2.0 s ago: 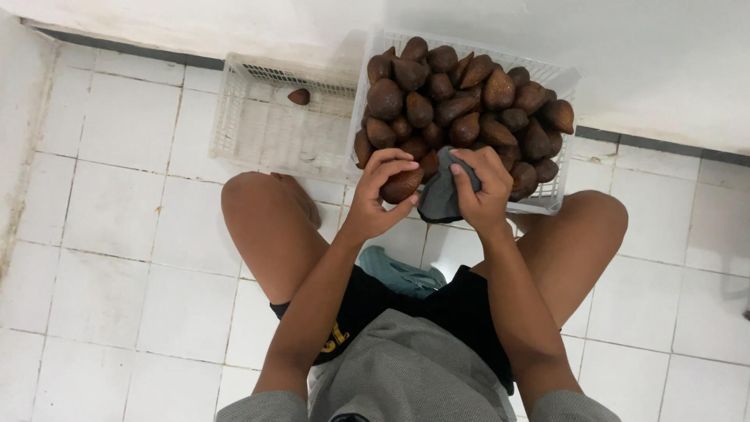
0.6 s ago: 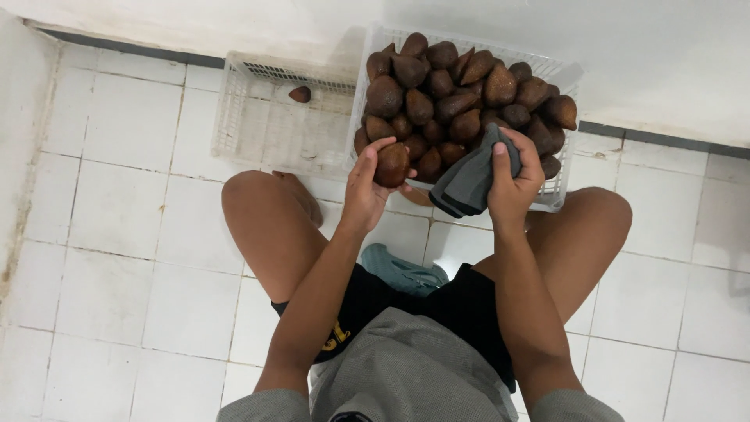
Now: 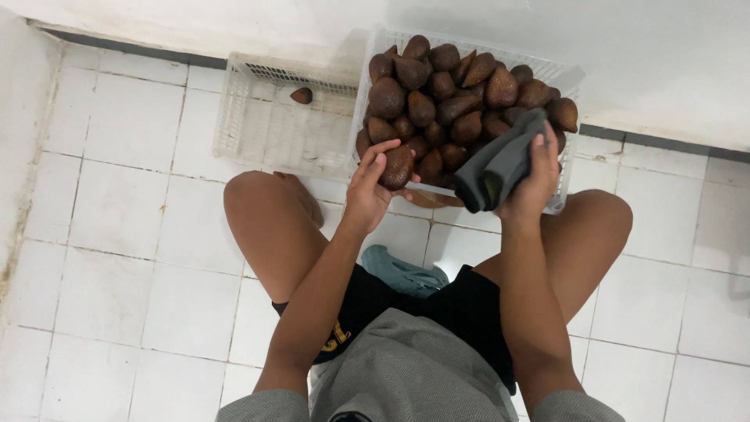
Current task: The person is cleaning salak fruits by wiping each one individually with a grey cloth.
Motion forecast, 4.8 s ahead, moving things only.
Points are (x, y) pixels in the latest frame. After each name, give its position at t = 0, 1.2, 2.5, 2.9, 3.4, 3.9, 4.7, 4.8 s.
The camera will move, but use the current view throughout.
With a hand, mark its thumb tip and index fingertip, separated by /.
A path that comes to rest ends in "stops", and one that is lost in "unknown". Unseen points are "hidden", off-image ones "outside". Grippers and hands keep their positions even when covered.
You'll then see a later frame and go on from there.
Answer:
brown salak fruit: (396, 166) hidden (412, 184) (409, 169) (406, 174) (412, 177) (390, 163) (386, 165)
grey cloth: (498, 164) (412, 177) (446, 178) (425, 184) (450, 177) (446, 181) (464, 179) (469, 178)
left hand: (381, 156)/(399, 143) (411, 182)/(396, 149) (429, 199)/(418, 162) (404, 193)/(406, 149) (417, 192)/(407, 150) (426, 191)/(408, 158) (389, 165)/(399, 145) (384, 167)/(401, 152)
right hand: (537, 138)/(540, 120) (394, 209)/(389, 184) (453, 153)/(450, 145) (407, 201)/(403, 181) (472, 160)/(467, 140) (461, 146)/(450, 141) (501, 150)/(492, 136) (512, 147)/(500, 133)

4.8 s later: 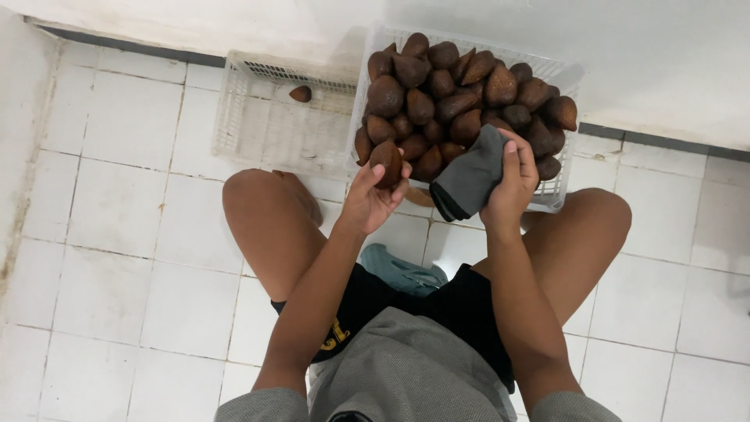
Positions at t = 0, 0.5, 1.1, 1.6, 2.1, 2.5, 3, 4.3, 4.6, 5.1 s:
brown salak fruit: (386, 163) (401, 165) (396, 169) (395, 168) (399, 175) (406, 169) (412, 169) (404, 163) (403, 162) (411, 173)
grey cloth: (469, 176) (420, 181) (515, 167) (445, 180) (437, 179) (419, 181) (458, 182) (455, 180) (456, 181) (431, 184)
left hand: (383, 165)/(401, 150) (392, 162)/(413, 165) (378, 154)/(406, 142) (383, 159)/(396, 142) (380, 157)/(407, 150) (381, 161)/(405, 144) (426, 192)/(413, 141) (410, 179)/(406, 148) (405, 173)/(407, 141) (420, 185)/(422, 151)
right hand: (512, 146)/(500, 131) (404, 195)/(397, 185) (559, 141)/(554, 131) (446, 178)/(446, 168) (445, 159)/(441, 153) (402, 193)/(395, 181) (468, 162)/(467, 146) (466, 160)/(462, 150) (469, 159)/(464, 149) (427, 178)/(427, 161)

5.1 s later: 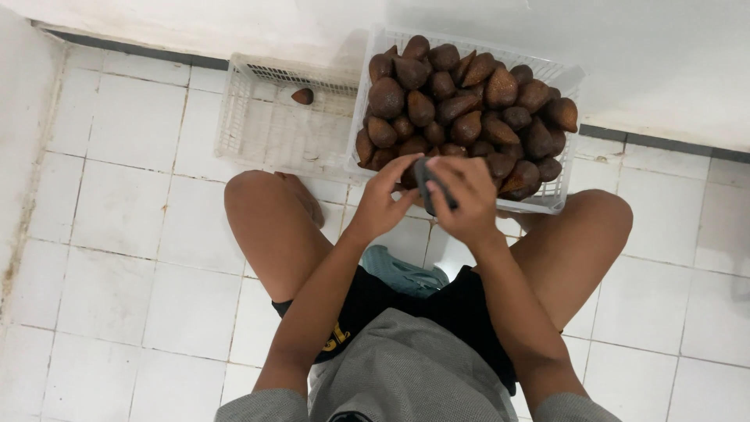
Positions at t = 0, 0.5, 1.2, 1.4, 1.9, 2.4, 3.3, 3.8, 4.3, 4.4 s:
brown salak fruit: (411, 175) (423, 178) (412, 168) (413, 171) (406, 163) (411, 164) (410, 188) (415, 191) (411, 184) (408, 175)
grey cloth: (431, 185) (466, 184) (464, 176) (440, 179) (465, 176) (447, 181) (434, 185) (439, 188) (454, 186) (443, 196)
left hand: (421, 186)/(423, 153) (432, 201)/(426, 162) (423, 187)/(409, 146) (428, 191)/(416, 148) (409, 174)/(400, 144) (401, 171)/(405, 145) (407, 180)/(420, 161) (409, 190)/(417, 172) (426, 204)/(409, 160) (424, 192)/(404, 154)
right hand: (428, 179)/(428, 162) (481, 149)/(476, 149) (489, 157)/(494, 139) (430, 182)/(431, 170) (492, 153)/(491, 143) (446, 185)/(448, 174) (438, 158)/(433, 155) (445, 157)/(441, 153) (468, 156)/(460, 154) (445, 186)/(445, 183)

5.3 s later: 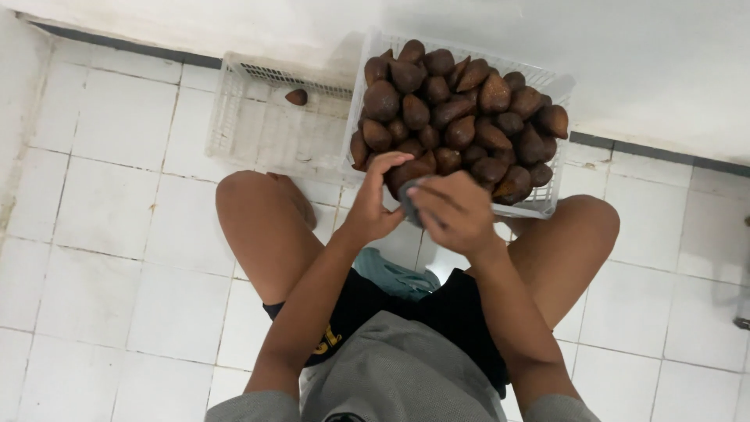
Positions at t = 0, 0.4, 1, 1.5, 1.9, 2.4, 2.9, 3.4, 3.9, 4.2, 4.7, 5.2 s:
brown salak fruit: (408, 178) (407, 179) (406, 178) (404, 180) (408, 186) (401, 174) (395, 179) (394, 183) (396, 168) (398, 186) (402, 187) (380, 164)
grey cloth: (414, 202) (436, 187) (423, 194) (405, 201) (448, 186) (449, 188) (420, 189) (428, 186) (395, 192) (436, 175) (427, 182) (437, 190)
left hand: (417, 194)/(405, 158) (418, 196)/(402, 156) (418, 193)/(403, 155) (382, 162)/(411, 162) (403, 181)/(413, 166) (403, 176)/(404, 151) (376, 162)/(399, 152) (388, 170)/(398, 156) (381, 168)/(394, 155) (389, 175)/(402, 160) (396, 178)/(406, 163) (372, 158)/(384, 142)
right hand: (421, 197)/(412, 194) (438, 173)/(431, 174) (423, 177)/(421, 176) (403, 196)/(397, 197) (473, 151)/(467, 146) (466, 159)/(464, 154) (431, 162)/(425, 160) (440, 158)/(438, 156) (395, 199)/(387, 184) (448, 157)/(441, 141) (438, 193)/(418, 182) (457, 172)/(455, 156)

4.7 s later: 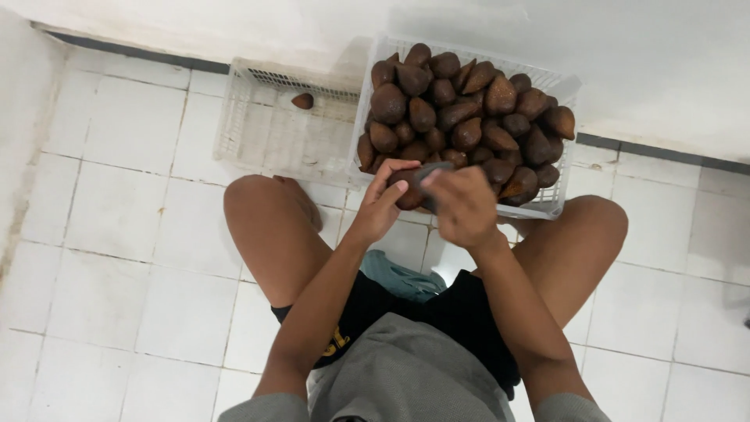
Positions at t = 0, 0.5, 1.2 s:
brown salak fruit: (407, 189) (385, 166) (393, 189)
left hand: (401, 180)/(411, 165) (377, 160)/(389, 144) (383, 173)/(408, 167)
right hand: (443, 194)/(424, 183) (462, 173)/(460, 157) (439, 168)/(424, 155)

